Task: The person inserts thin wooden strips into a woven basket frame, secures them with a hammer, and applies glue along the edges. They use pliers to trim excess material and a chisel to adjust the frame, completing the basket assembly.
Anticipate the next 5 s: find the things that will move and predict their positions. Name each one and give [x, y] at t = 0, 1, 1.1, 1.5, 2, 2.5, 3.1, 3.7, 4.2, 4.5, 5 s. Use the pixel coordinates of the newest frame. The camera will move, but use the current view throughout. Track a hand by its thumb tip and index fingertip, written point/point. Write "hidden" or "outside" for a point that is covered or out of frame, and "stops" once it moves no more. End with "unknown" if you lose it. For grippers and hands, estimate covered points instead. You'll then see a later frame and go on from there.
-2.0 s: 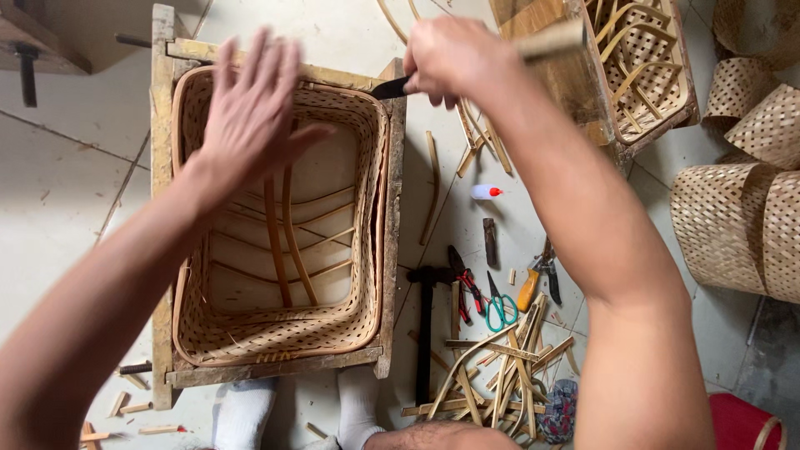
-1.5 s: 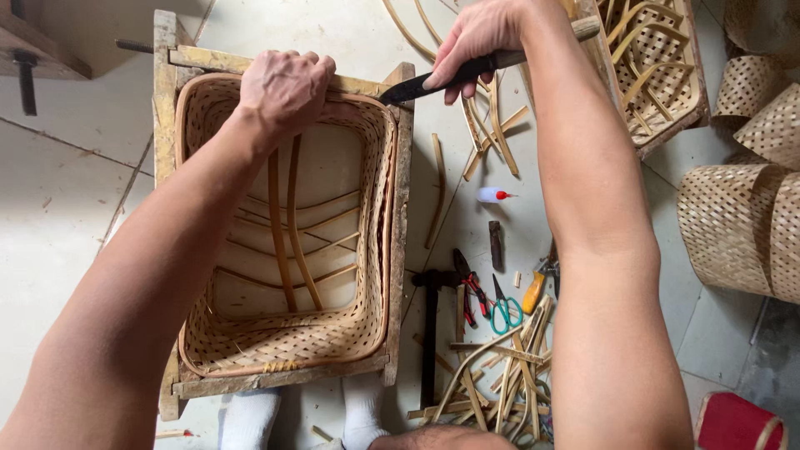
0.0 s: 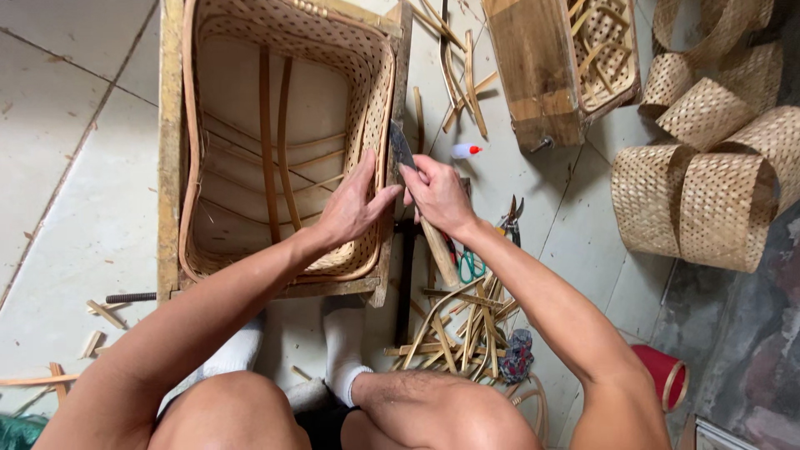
black-bladed knife with wooden handle: [421, 206] hidden hidden hidden hidden hidden [444, 305] stops
long thin rattan strip: hidden hidden hidden hidden outside outside [229, 304] [361, 293] outside outside outside
left hand: [398, 191]/[370, 146] [94, 256]/[34, 232] outside outside outside outside [97, 413]/[69, 400] outside [84, 101]/[110, 120] [232, 246]/[277, 209] [27, 313]/[35, 239]
right hand: [402, 167]/[398, 175] [419, 231]/[424, 211] [417, 230]/[419, 211] [422, 181]/[417, 175] [473, 202]/[472, 197] [466, 187]/[461, 181] [380, 124]/[353, 133] [561, 173]/[549, 182] [580, 115]/[518, 124] [440, 199]/[366, 215] [451, 307]/[446, 261]

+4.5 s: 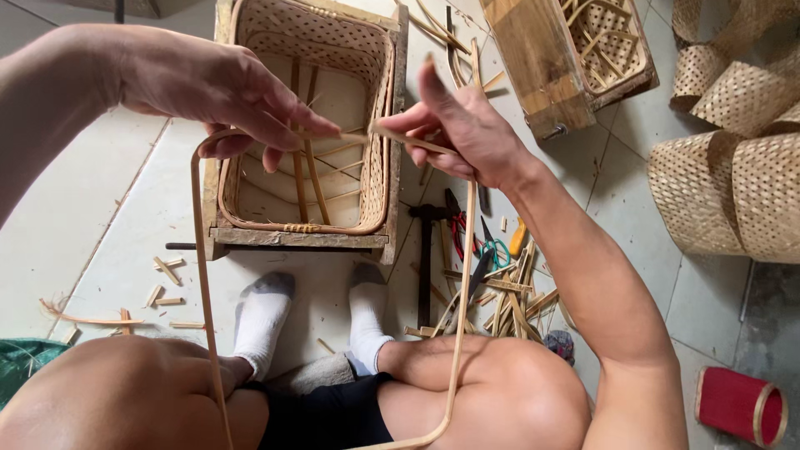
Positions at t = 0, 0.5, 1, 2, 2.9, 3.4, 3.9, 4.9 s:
long thin rattan strip: [362, 447] [317, 420] [298, 212] [305, 252] [297, 235] [309, 235] [314, 234] [306, 254]
left hand: [285, 144]/[319, 130] [144, 188]/[152, 146] [267, 67]/outside [234, 152]/[230, 98] [368, 247]/[363, 248] [367, 189]/[373, 196] unknown
right hand: [435, 75]/[387, 130] [466, 237]/[462, 202] [408, 109]/[430, 81] [381, 130]/[390, 99] [381, 136]/[390, 107] [385, 139]/[393, 110] [380, 144]/[403, 111] [389, 112]/[404, 103]

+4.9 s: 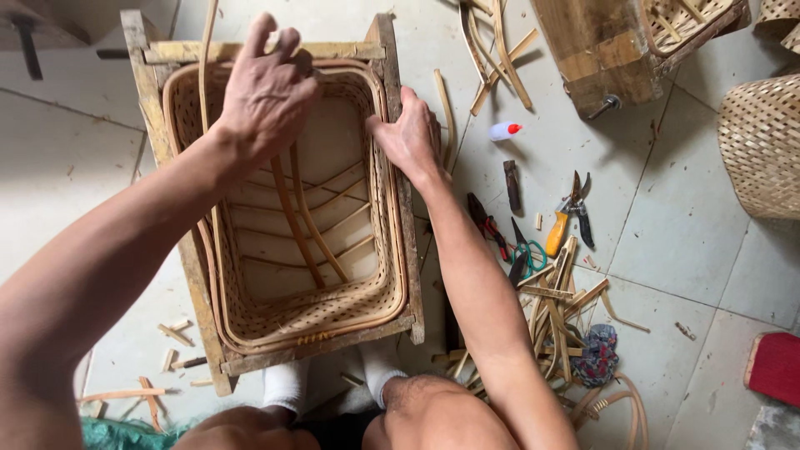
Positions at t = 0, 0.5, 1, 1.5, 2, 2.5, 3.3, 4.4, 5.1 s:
long thin rattan strip: [315, 333] [318, 338] [313, 320] [326, 315] [322, 316] [324, 320] [330, 314] stops
left hand: [303, 94]/[298, 79] [349, 78]/[308, 37] [266, 77]/[213, 21] [167, 132]/[149, 58] [182, 155]/[144, 77] [184, 150]/[143, 81] [173, 91]/[119, 64] [180, 93]/[132, 64] [181, 71]/[152, 78]
right hand: [379, 120]/[398, 98] [371, 91]/[385, 70] [298, 210]/[302, 187] [268, 359]/[243, 321] [248, 250]/[218, 200] [233, 44]/[249, 39] [219, 50]/[231, 50] [309, 55]/[301, 39] [304, 52]/[307, 46]

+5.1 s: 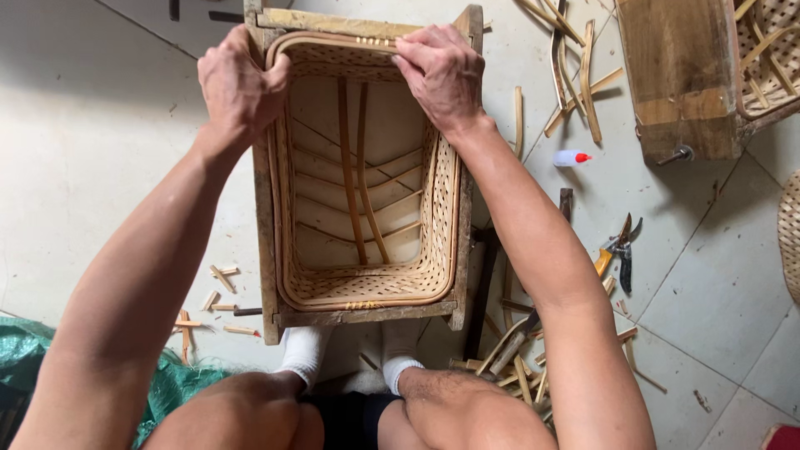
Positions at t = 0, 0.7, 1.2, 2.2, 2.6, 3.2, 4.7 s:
long thin rattan strip: [365, 301] [367, 313] [347, 310] [364, 313] [367, 306] stops
pruning shears with yellow and black handles: [616, 250] [616, 250] [616, 250] [616, 250] [679, 273] [421, 175] [452, 169]
left hand: [281, 55]/[255, 56] [351, 59]/[360, 61] [344, 79]/[351, 74] [354, 61]/[360, 66] [366, 59]/[370, 62] [362, 52]/[362, 55] [368, 61]/[370, 59]
right hand: [396, 59]/[399, 54] [398, 69]/[401, 64] [482, 216]/[501, 195] [578, 263]/[622, 269] [677, 274]/[658, 268] [403, 194]/[401, 169] [436, 171]/[439, 158]

